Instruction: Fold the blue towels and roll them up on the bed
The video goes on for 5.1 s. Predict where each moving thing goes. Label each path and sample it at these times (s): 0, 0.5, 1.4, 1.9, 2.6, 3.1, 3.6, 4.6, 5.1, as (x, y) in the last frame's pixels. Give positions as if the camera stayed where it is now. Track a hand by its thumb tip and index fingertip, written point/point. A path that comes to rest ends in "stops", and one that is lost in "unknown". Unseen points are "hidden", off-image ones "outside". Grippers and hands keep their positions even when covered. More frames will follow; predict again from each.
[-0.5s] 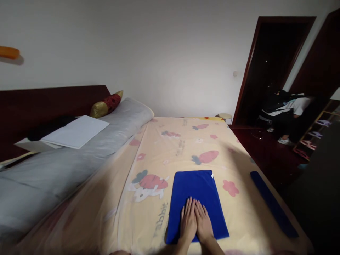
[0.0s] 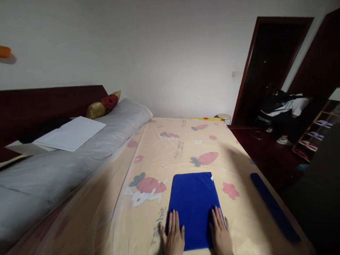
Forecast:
blue towel: (194, 208) (194, 202) (193, 199) (193, 202) (194, 207) (194, 204) stops
left hand: (180, 226)/(179, 211) (188, 221)/(190, 208) (183, 181)/(181, 174) unknown
right hand: (210, 223)/(211, 209) (197, 222)/(197, 210) (200, 183)/(203, 176) unknown

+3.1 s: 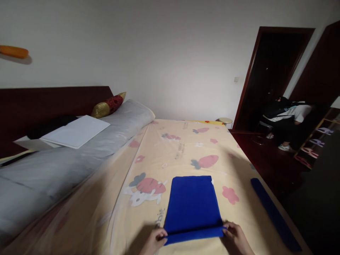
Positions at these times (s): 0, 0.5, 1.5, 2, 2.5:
left hand: (165, 240)/(167, 238) (175, 245)/(181, 234) unknown
right hand: (223, 228)/(223, 233) (205, 244)/(201, 237) (222, 253)/(215, 237) (220, 230)/(220, 228) (221, 222)/(220, 222)

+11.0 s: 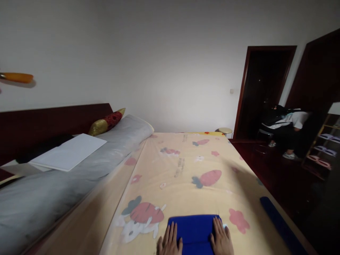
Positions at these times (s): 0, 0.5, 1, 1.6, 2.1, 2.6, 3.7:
left hand: (177, 240)/(176, 223) (177, 238)/(175, 222) outside/(175, 242) (190, 241)/(192, 228) (173, 240)/(174, 226) outside/(175, 235) (185, 252)/(189, 227)
right hand: (212, 233)/(214, 220) (213, 232)/(215, 219) outside/(216, 240) (199, 239)/(199, 228) (219, 236)/(218, 223) (216, 246)/(212, 231) (205, 251)/(199, 226)

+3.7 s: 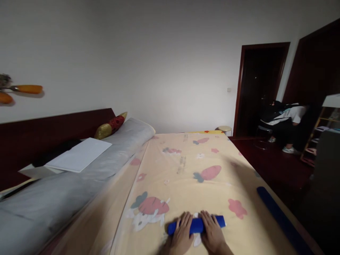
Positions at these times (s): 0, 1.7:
blue towel: (197, 225) outside
left hand: (189, 237)/(192, 216) outside
right hand: (207, 235)/(200, 215) (248, 251)/(247, 234)

